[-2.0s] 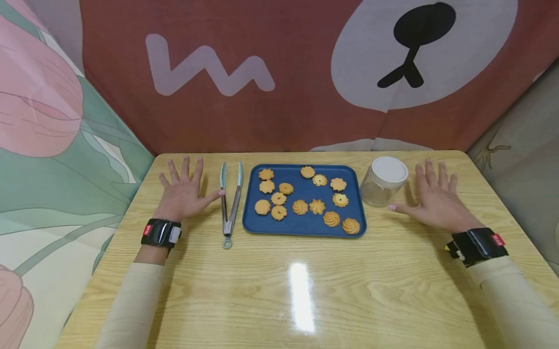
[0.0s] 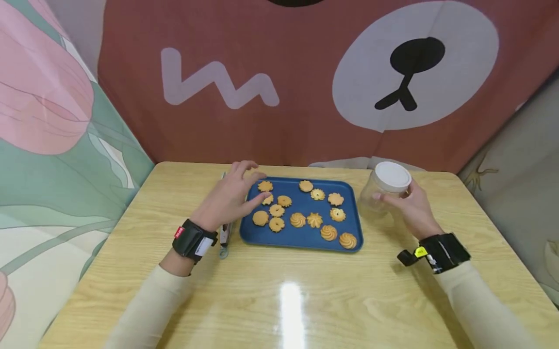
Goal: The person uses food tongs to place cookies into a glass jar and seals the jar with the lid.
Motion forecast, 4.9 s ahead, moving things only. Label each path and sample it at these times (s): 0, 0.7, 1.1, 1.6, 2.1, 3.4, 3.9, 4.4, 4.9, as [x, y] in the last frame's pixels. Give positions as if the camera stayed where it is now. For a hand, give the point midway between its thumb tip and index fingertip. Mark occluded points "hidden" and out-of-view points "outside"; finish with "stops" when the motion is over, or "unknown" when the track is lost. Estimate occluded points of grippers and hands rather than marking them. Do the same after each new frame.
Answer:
clear glass jar: [381, 193] [342, 223] [331, 243] [320, 270] [317, 256] [316, 237] [312, 240] [310, 235] [308, 236]
white jar lid: [392, 175] [347, 205] [328, 237] [316, 270] [312, 252] [304, 232] [300, 237] [298, 229] [294, 231]
left hand: [270, 186] [326, 211] [346, 250] [341, 291] [337, 263] [318, 237] [311, 249] [310, 235] [305, 227]
right hand: [385, 183] [343, 213] [325, 246] [313, 277] [306, 264] [302, 240] [300, 239] [298, 233] [294, 238]

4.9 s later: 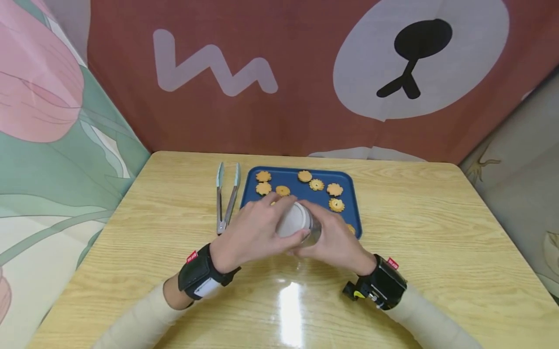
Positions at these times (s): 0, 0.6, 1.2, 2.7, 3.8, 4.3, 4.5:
clear glass jar: [307, 226] [318, 208] [360, 187] [378, 188] stops
white jar lid: [293, 221] [287, 212] [304, 255] stops
left hand: [303, 217] [299, 202] [296, 267] [304, 264] [229, 191] [230, 195] [232, 205]
right hand: [292, 228] [311, 211] [358, 182] [381, 180] [380, 184] stops

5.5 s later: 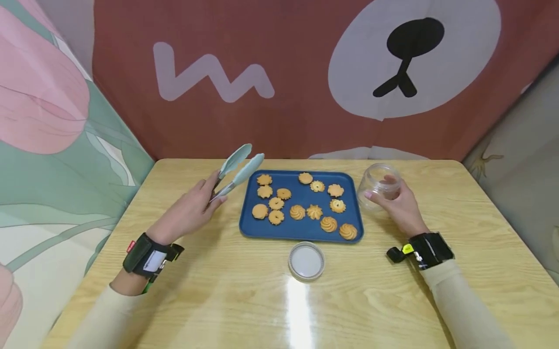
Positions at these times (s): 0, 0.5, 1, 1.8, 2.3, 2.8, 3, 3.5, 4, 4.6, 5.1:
metal tongs with light blue tips: [222, 185] [228, 214] [227, 222] [231, 217] [231, 217] [239, 212] [243, 207] [258, 198] [282, 187] [310, 180] [331, 177]
round scalloped cookie: [259, 211] [259, 211] [259, 211] [257, 205] [257, 201] [266, 196] [272, 191] [288, 181] [312, 173] [342, 167] [363, 164]
left hand: [225, 184] [230, 214] [234, 225] [232, 221] [234, 220] [241, 216] [247, 211] [262, 201] [285, 190] [316, 182] [335, 179]

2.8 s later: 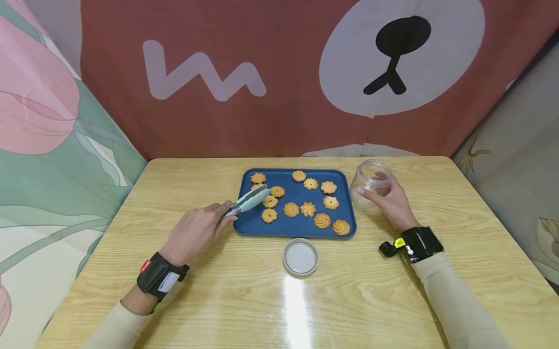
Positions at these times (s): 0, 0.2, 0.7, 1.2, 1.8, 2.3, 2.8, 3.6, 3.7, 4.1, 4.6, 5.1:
metal tongs with light blue tips: [232, 209] [237, 205] [250, 195] [274, 184] [302, 177] [322, 173] [339, 170] [341, 172] [341, 171] [336, 170] [301, 169] [266, 189]
round scalloped cookie: [259, 194] [265, 189] [281, 178] [304, 169] [334, 163] [354, 160] [370, 160] [361, 182] stops
left hand: [235, 214] [240, 209] [255, 199] [278, 187] [308, 178] [327, 175] [343, 172] [348, 170] [349, 170] [342, 170] [307, 167] [275, 187]

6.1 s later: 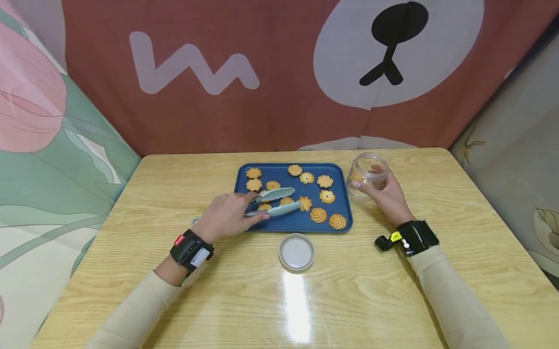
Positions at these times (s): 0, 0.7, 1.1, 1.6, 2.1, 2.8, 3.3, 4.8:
metal tongs with light blue tips: [253, 207] [253, 209] [253, 209] [252, 206] [258, 202] [273, 190] [296, 179] [332, 158]
swirl cookie: [286, 204] [287, 203] [288, 202] [287, 200] [294, 195] [310, 185] [335, 175] [368, 157]
left hand: [266, 207] [267, 209] [266, 209] [265, 207] [269, 203] [285, 190] [307, 181] [345, 162]

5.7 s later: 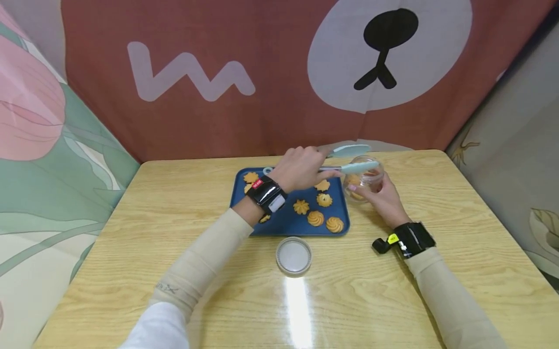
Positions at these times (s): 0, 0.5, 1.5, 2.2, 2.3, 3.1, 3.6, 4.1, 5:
metal tongs with light blue tips: [326, 163] [314, 159] [291, 177] [291, 186] [291, 186] [292, 192] [292, 191] [291, 190] [296, 178]
flower-shaped cookie: [322, 185] [322, 185] [322, 185] [322, 185] [322, 185] [326, 185] [326, 184] [326, 182] [334, 169]
left hand: [340, 164] [324, 160] [301, 177] [301, 187] [302, 187] [305, 192] [305, 192] [304, 190] [308, 178]

